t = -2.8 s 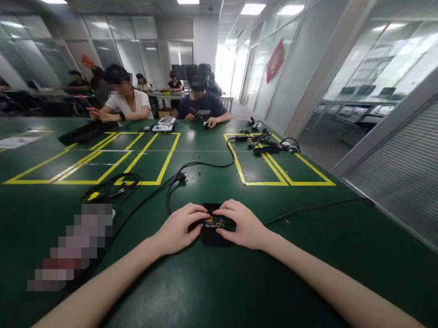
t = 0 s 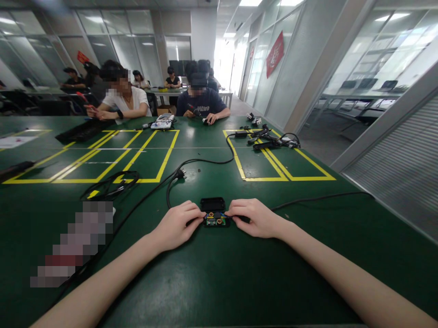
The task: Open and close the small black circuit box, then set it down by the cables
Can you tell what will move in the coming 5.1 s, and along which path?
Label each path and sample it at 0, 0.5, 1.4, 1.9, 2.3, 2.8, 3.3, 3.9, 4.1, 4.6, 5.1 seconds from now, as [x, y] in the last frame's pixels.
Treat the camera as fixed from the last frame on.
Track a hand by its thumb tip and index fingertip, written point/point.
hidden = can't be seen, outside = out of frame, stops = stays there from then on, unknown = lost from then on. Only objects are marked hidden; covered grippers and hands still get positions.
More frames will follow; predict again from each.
black circuit box lid: [212, 204] [212, 204] [214, 209] [217, 211] [216, 219] [216, 221] [217, 221] [216, 226] [217, 228] [218, 227] [222, 228]
black circuit box base: [216, 225] [216, 225] [217, 228] [217, 228] [215, 226] [216, 227] [217, 229] [216, 232] [217, 234] [218, 233] [221, 234]
left hand: [202, 218]/[206, 221] [200, 221]/[208, 221] [205, 229]/[213, 201] [205, 229]/[216, 206] [206, 229]/[216, 215] [206, 230]/[214, 220] [204, 231]/[213, 219] [213, 232]/[211, 226] [216, 236]/[211, 229] [218, 237]/[212, 228] [215, 234]/[218, 220]
right hand: [234, 218]/[226, 221] [230, 217]/[228, 223] [224, 212]/[217, 207] [225, 220]/[221, 211] [226, 228]/[225, 222] [225, 232]/[213, 217] [221, 234]/[215, 217] [220, 233]/[214, 223] [218, 237]/[216, 225] [219, 240]/[219, 224] [220, 248]/[216, 223]

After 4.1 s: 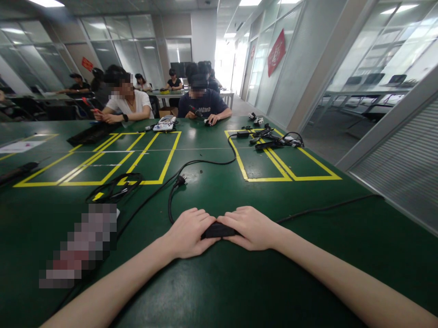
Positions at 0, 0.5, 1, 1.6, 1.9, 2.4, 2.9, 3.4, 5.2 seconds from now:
black circuit box lid: [220, 230] [221, 229] [225, 230] [220, 224] [221, 226] [221, 226] [298, 160] [301, 172] [309, 176]
black circuit box base: [220, 235] [221, 234] [225, 236] [220, 229] [221, 232] [221, 232] [296, 163] [300, 175] [299, 179]
left hand: [219, 238]/[214, 230] [221, 239]/[215, 229] [218, 236]/[221, 221] [218, 228]/[217, 225] [219, 230]/[218, 226] [217, 224]/[218, 216] [207, 220]/[214, 206] [208, 224]/[214, 215] [208, 225]/[215, 208]
right hand: [222, 238]/[219, 227] [222, 242]/[222, 226] [224, 249]/[218, 225] [222, 232]/[223, 228] [222, 243]/[221, 227] [223, 236]/[210, 218] [288, 162]/[292, 147] [295, 173]/[301, 165] [308, 167]/[319, 162]

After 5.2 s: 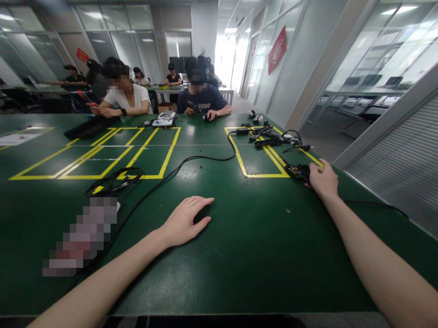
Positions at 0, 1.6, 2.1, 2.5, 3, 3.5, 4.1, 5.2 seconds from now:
circuit board with black power cord: [298, 171] hidden [238, 200] [225, 225] [221, 224] [220, 222] [218, 218] [219, 218]
black circuit box lid: [306, 172] hidden hidden hidden [216, 200] stops
black circuit box base: [296, 175] hidden [229, 203] [222, 242] stops
left hand: [208, 218]/[215, 202] [209, 220]/[215, 213] [211, 222]/[216, 207] [217, 235]/[222, 213] [220, 235]/[222, 208] [212, 218]/[212, 217] [210, 216]/[212, 212] [217, 242]/[212, 216]

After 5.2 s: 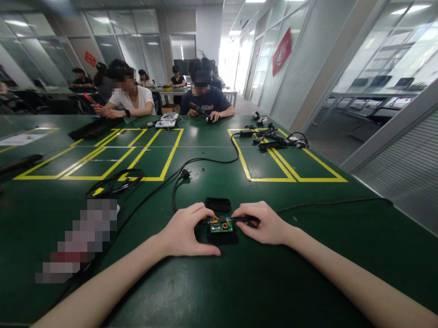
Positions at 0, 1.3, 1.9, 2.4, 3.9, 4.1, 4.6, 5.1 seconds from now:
black circuit box lid: [218, 204] [218, 204] [217, 204] [219, 205] [218, 208] [218, 208] [219, 219] [218, 217]
black circuit box base: [222, 238] [218, 228] stops
left hand: [219, 250]/[213, 221] [198, 222]/[199, 225] [201, 213]/[209, 203] [201, 214]/[207, 208] [202, 210]/[208, 204] [201, 208]/[208, 205] [208, 216]/[209, 210] [212, 228]/[213, 215]
right hand: [237, 222]/[233, 222] [234, 222]/[229, 223] [228, 209]/[227, 205] [232, 207]/[230, 204] [231, 207]/[224, 203] [231, 207]/[224, 203] [231, 223]/[229, 225] [230, 230]/[224, 221]

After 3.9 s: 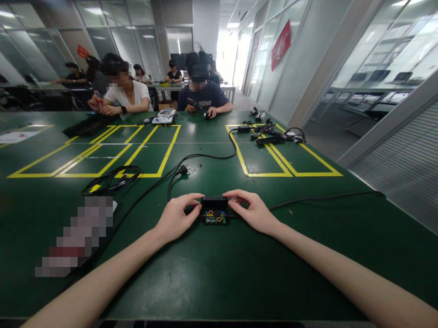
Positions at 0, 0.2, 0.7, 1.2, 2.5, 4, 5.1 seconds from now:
black circuit box lid: [215, 203] [215, 203] [215, 214] [215, 212] [216, 218] [216, 214] [259, 164]
black circuit box base: [216, 223] [216, 223] [216, 222] [215, 220] [216, 223] [217, 220] [257, 169]
left hand: [199, 205]/[205, 199] [198, 204]/[205, 200] [205, 211]/[206, 206] [209, 223]/[210, 210] [218, 227]/[216, 213] [217, 222]/[212, 216] [208, 214]/[215, 198]
right hand: [228, 202]/[221, 199] [228, 202]/[221, 199] [228, 218]/[226, 219] [227, 225]/[221, 215] [222, 225]/[215, 214] [219, 223]/[218, 210] [261, 171]/[258, 159]

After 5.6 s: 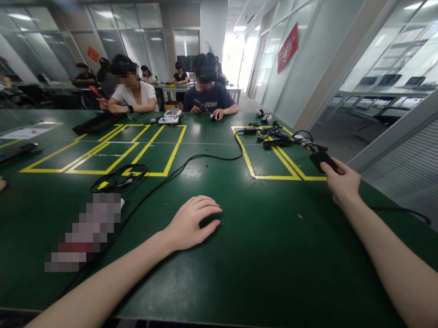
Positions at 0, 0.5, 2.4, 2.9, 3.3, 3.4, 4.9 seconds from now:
circuit board with black power cord: hidden hidden [311, 172] [311, 172] [311, 172] [311, 172] [226, 218]
black circuit box lid: [291, 167] [308, 168] hidden hidden hidden hidden [226, 202]
black circuit box base: [296, 170] [306, 171] [308, 174] [310, 174] [302, 173] [300, 173] [231, 236]
left hand: [218, 221]/[224, 214] [217, 221]/[224, 217] [218, 224]/[224, 220] [219, 224]/[224, 221] [219, 225]/[224, 222] [219, 225]/[224, 222] [219, 233]/[226, 205]

